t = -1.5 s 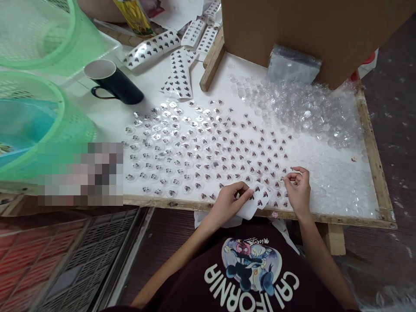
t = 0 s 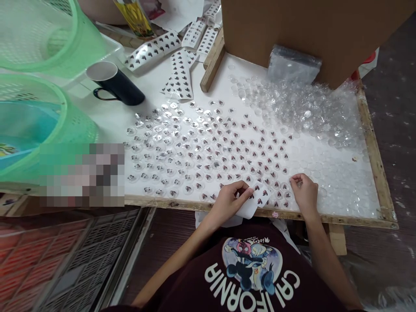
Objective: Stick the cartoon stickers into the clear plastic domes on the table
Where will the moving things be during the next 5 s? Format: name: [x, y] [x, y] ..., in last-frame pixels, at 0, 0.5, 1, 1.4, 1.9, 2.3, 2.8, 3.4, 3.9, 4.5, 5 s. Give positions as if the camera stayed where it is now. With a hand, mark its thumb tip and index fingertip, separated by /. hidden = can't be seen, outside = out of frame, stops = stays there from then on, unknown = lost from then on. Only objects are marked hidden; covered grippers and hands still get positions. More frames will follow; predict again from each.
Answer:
short white sticker sheet: [254, 200] [253, 200] [249, 206] [249, 207] [252, 209] [252, 207] [251, 208] [251, 208] [252, 208] [252, 209] [253, 212]
left hand: [253, 190]/[248, 198] [253, 188]/[249, 197] [254, 189]/[250, 197] [256, 190]/[252, 200] [259, 194]/[254, 202] [258, 191]/[253, 199] [256, 190]/[252, 198] [257, 190]/[252, 198] [257, 192]/[253, 200] [259, 193]/[258, 195] [259, 191]/[252, 202]
right hand: [292, 177]/[292, 180] [278, 184]/[278, 182] [264, 193]/[263, 192] [269, 189]/[271, 183] [290, 184]/[299, 179] [299, 186]/[307, 180] [302, 184]/[307, 179] [302, 193]/[303, 198] [303, 192]/[306, 193] [269, 199]/[269, 200] [279, 191]/[279, 193]

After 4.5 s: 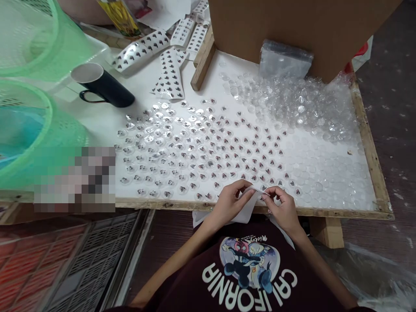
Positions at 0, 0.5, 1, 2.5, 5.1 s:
left hand: [254, 190]/[254, 193] [254, 189]/[248, 199] [253, 190]/[247, 199] [250, 187]/[245, 196] [158, 67]/[166, 72]
right hand: [265, 196]/[265, 197] [274, 188]/[273, 190] [284, 185]/[292, 178] [306, 199]/[307, 202] unknown

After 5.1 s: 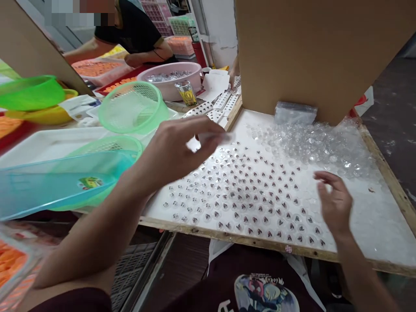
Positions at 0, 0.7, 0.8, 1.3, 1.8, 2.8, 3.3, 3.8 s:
long cartoon sticker strip: [218, 139] [278, 230] [278, 228] [275, 238] [277, 246] [270, 243] stops
left hand: [222, 138]/[224, 139] [274, 205]/[286, 207] [270, 202]/[281, 199] [277, 206]/[271, 215] [285, 214]/[274, 225] [274, 216]/[270, 224] [270, 216]/[268, 223] [269, 217]/[267, 223]

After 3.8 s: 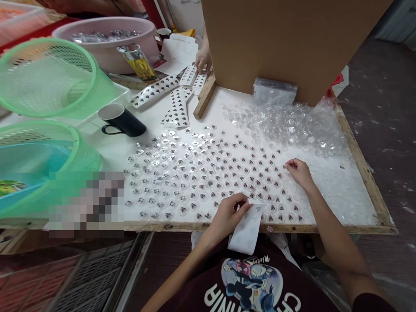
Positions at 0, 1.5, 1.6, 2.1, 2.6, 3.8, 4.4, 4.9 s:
long cartoon sticker strip: [247, 229] [243, 219] [242, 219] [239, 230] [239, 232] [240, 232] [236, 230] [235, 230]
left hand: [248, 204]/[246, 210] [249, 197]/[250, 192] [246, 194]/[248, 194] [247, 195]/[245, 203] [248, 197]/[244, 207] [255, 202]/[249, 213] [248, 200]/[243, 213] [248, 200]/[243, 213]
right hand: [287, 165]/[286, 167] [252, 197]/[256, 200] [253, 195]/[256, 200] [254, 200]/[254, 197] [254, 202]/[257, 202] [263, 196]/[269, 183] [285, 159]/[291, 151] [287, 158]/[289, 149]

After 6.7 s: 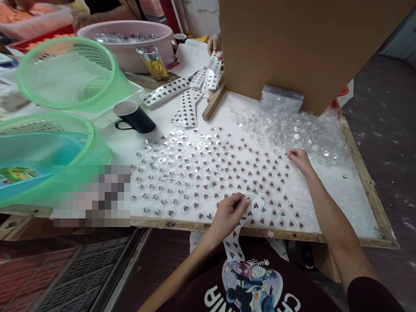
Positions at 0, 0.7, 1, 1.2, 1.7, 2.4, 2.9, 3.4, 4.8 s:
long cartoon sticker strip: [236, 230] [235, 229] [235, 228] [235, 229] [236, 228] [243, 232] stops
right hand: [287, 154]/[287, 155] [287, 153]/[286, 155] [286, 154]/[286, 152] [286, 156]/[286, 156] [275, 170]/[274, 171] [261, 198]/[261, 200] [264, 194]/[264, 193] [282, 168]/[290, 159] [298, 158]/[301, 153]

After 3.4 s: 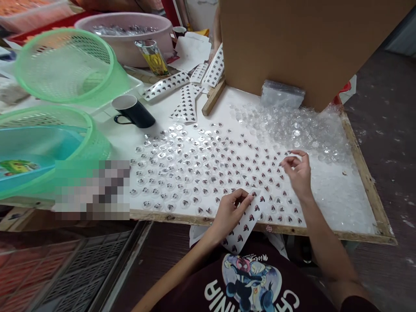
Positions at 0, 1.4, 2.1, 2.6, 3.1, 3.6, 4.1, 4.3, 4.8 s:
long cartoon sticker strip: [244, 224] [243, 224] [243, 223] [243, 222] [247, 225] [246, 223] [248, 226] [248, 227] [250, 217]
right hand: [280, 163]/[289, 155] [298, 154]/[300, 150] [295, 156]/[294, 158] [293, 156]/[292, 158] [254, 196]/[254, 199] [268, 191]/[268, 192] [260, 196]/[266, 181] [262, 195]/[268, 182] [273, 189]/[283, 174]

